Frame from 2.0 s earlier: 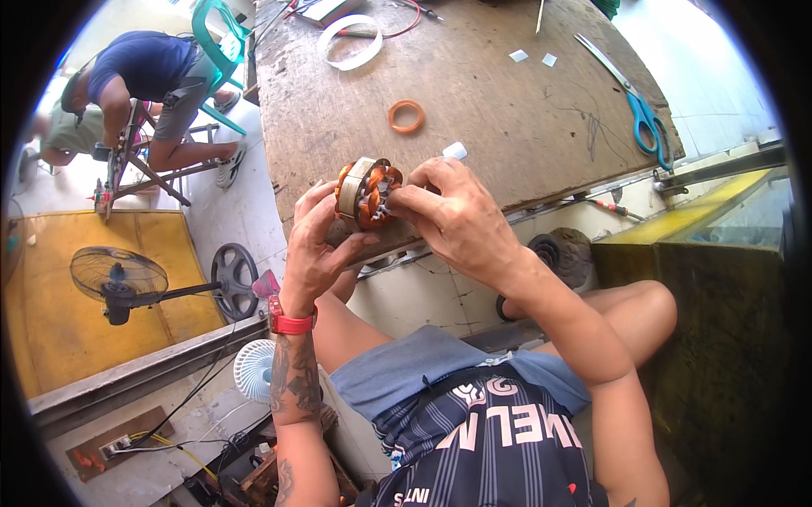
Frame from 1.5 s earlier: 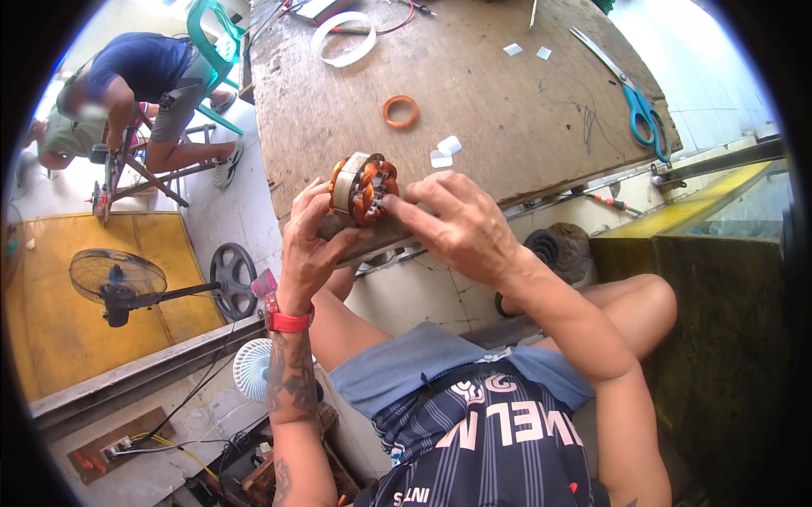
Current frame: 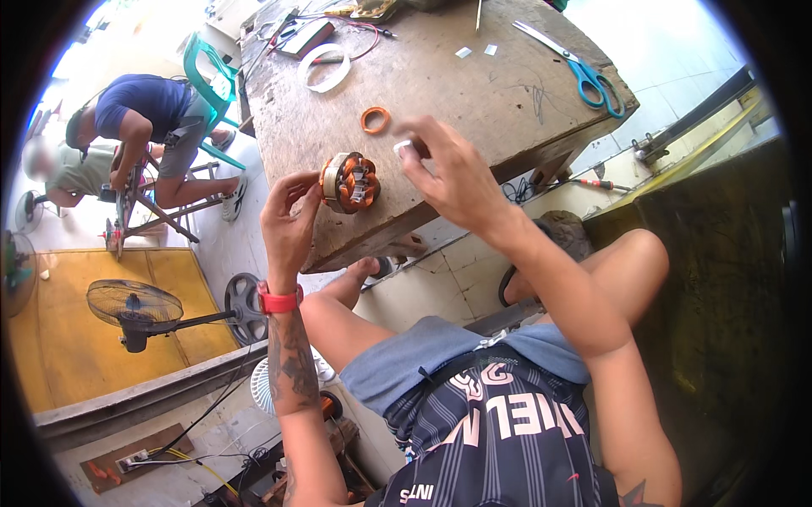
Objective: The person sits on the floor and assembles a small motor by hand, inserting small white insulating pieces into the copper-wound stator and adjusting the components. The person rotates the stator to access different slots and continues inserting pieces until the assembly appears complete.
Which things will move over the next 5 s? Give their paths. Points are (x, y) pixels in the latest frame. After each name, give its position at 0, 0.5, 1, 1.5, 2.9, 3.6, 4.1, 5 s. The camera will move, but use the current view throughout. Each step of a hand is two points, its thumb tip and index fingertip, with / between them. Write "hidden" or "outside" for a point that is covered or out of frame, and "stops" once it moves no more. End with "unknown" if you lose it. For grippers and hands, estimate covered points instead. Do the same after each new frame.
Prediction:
left hand: (316, 190)/(313, 176) (334, 192)/(335, 168) (340, 193)/(341, 172) (341, 196)/(340, 172) (341, 198)/(346, 169) (342, 202)/(352, 178) (344, 201)/(353, 179) (348, 209)/(355, 184)
right hand: (406, 155)/(400, 131) (402, 162)/(390, 153) (421, 180)/(411, 169) (388, 172)/(378, 160) (386, 173)/(375, 162) (400, 171)/(397, 162) (377, 165)/(380, 158) (390, 128)/(385, 116)

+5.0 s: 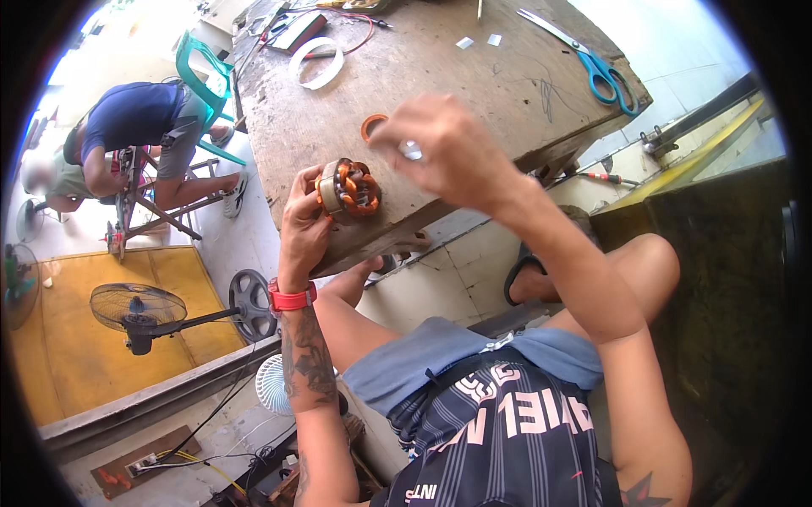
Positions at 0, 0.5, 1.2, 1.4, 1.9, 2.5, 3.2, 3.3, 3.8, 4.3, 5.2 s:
left hand: (345, 207)/(351, 182) (340, 201)/(342, 174) (335, 200)/(332, 174) (333, 197)/(327, 171) (328, 196)/(326, 170) (309, 189)/(304, 171) (341, 183)/(329, 150) (340, 183)/(328, 149) (344, 184)/(328, 148) stops
right hand: (385, 123)/(380, 111) (399, 164)/(396, 152) (406, 151)/(394, 143) (411, 134)/(402, 123) (362, 180)/(369, 161) (357, 177)/(366, 158) (375, 172)/(370, 150) (380, 176)/(374, 156) (371, 180)/(374, 164) (370, 174)/(371, 160) (389, 194)/(366, 169)

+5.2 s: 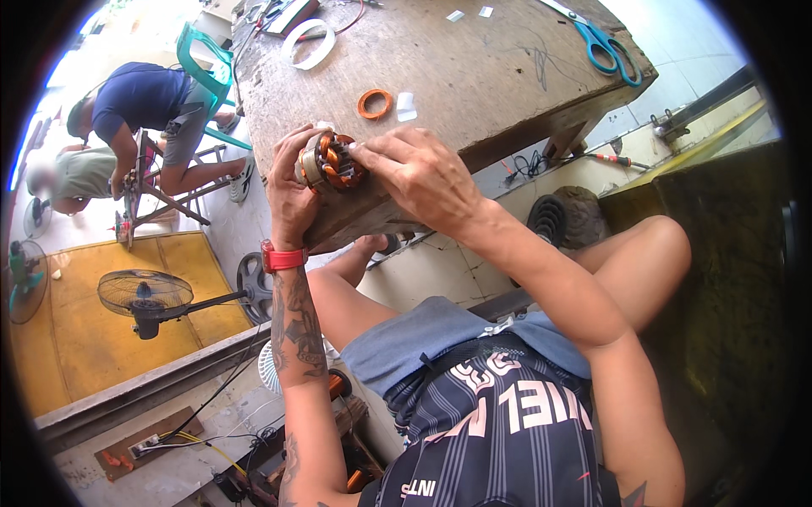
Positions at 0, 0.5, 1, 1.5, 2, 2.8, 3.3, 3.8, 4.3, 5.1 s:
copper-wound motor stator: (331, 162) (331, 160) (338, 164) (342, 165) (347, 164) (329, 163) (338, 166) (347, 159) (347, 162) (342, 167)
white insulating piece: (325, 125) (306, 150) (289, 175) (323, 147) (332, 142) (313, 124) (311, 116) (326, 102) (328, 102) (302, 181)
left hand: (339, 171)/(324, 132) (328, 165)/(316, 134) (296, 188)/(282, 175) (355, 191)/(326, 149) (353, 189)/(335, 146) (350, 154)/(307, 124) (351, 162)/(313, 120) (305, 131)/(326, 108) (301, 127)/(329, 108) (287, 183)/(291, 177)
right hand: (380, 173)/(356, 149) (383, 169)/(357, 145) (410, 172)/(395, 158) (378, 185)/(359, 170) (377, 189)/(371, 166) (337, 185)/(341, 130) (352, 192)/(358, 142) (378, 176)/(366, 155) (382, 177)/(371, 159) (428, 112)/(432, 99)

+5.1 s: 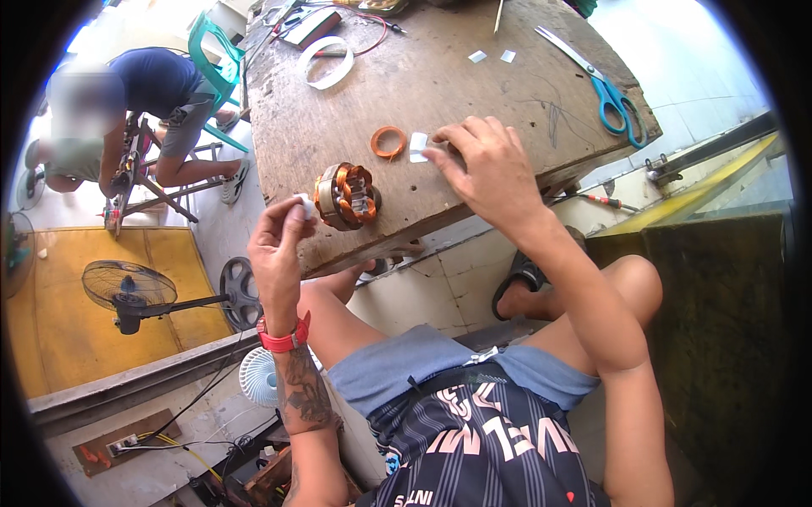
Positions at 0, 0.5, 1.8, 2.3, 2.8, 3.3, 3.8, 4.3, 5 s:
copper-wound motor stator: (346, 196) (346, 201) (349, 195) (349, 195) (349, 195) (347, 197) (340, 223) stops
copper wire coil ring: (388, 142) (388, 142) (388, 142) (388, 142) (388, 142) (414, 151) (419, 156) (409, 173) (421, 166)
white insulating piece: (417, 141) (418, 146) (383, 242) hidden hidden hidden hidden hidden hidden
white insulating piece: (306, 205) hidden (374, 260) (345, 269) (312, 204) hidden hidden hidden hidden
left hand: (291, 207)/(295, 199) (329, 210)/(334, 192) (367, 272)/(359, 263) (339, 279)/(325, 265) (306, 216)/(292, 206) (323, 207)/(322, 189) (315, 206)/(301, 188) (365, 162)/(374, 151) (310, 141)/(303, 169)
right hand: (438, 153)/(444, 141) (433, 147)/(432, 142) (397, 239)/(395, 230) (424, 135)/(408, 125) (427, 123)/(435, 104) (412, 134)/(402, 125) (426, 143)/(417, 127) (427, 171)/(431, 154) (435, 165)/(448, 138)

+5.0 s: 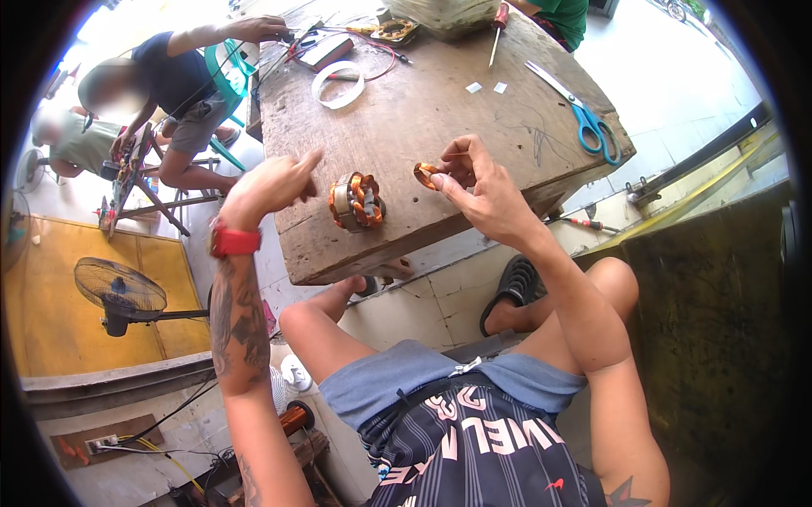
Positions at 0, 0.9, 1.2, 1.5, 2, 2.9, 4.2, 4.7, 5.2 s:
copper wire coil ring: (428, 176) (408, 178) (396, 198) (399, 203) (394, 201) (402, 205) (392, 198) (391, 198) (374, 204)
left hand: (323, 154)/(311, 181) (392, 185)/(399, 164) (382, 194)/(394, 173) (387, 199)/(400, 182) (380, 191)/(395, 178) (386, 201)/(387, 188) (320, 227)/(330, 214) (325, 223)/(340, 207) (336, 219)/(346, 208)
right hand: (436, 179)/(447, 157) (414, 191)/(423, 163) (422, 191)/(420, 186) (399, 220)/(399, 213) (404, 221)/(398, 211) (412, 220)/(403, 207) (403, 216)/(403, 205) (401, 220)/(401, 202) (391, 223)/(387, 204)

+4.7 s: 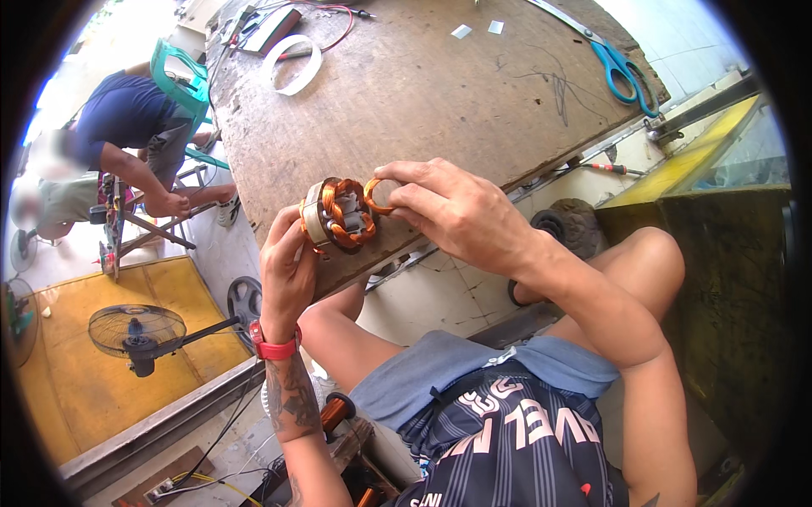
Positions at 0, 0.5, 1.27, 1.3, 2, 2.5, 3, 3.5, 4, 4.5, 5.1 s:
copper wire coil ring: (381, 195) (362, 206) (348, 200) (348, 199) (349, 196) hidden hidden hidden hidden hidden hidden
left hand: (311, 235)/(324, 213) (323, 229)/(332, 212) (330, 238)/(338, 216) (329, 238)/(339, 216) (326, 238)/(330, 205) (321, 245)/(319, 211) (321, 247)/(318, 217) (318, 237)/(313, 213) (328, 222)/(331, 197) (313, 231)/(315, 196) (317, 222)/(311, 200)
right hand: (399, 221)/(395, 197) (388, 224)/(378, 202) (388, 232)/(377, 216) (388, 231)/(377, 216) (391, 229)/(371, 212) (364, 225)/(354, 206) (382, 230)/(368, 210) (366, 209)/(364, 198) (365, 211)/(350, 195) (360, 210)/(364, 189) (392, 148)/(406, 129)

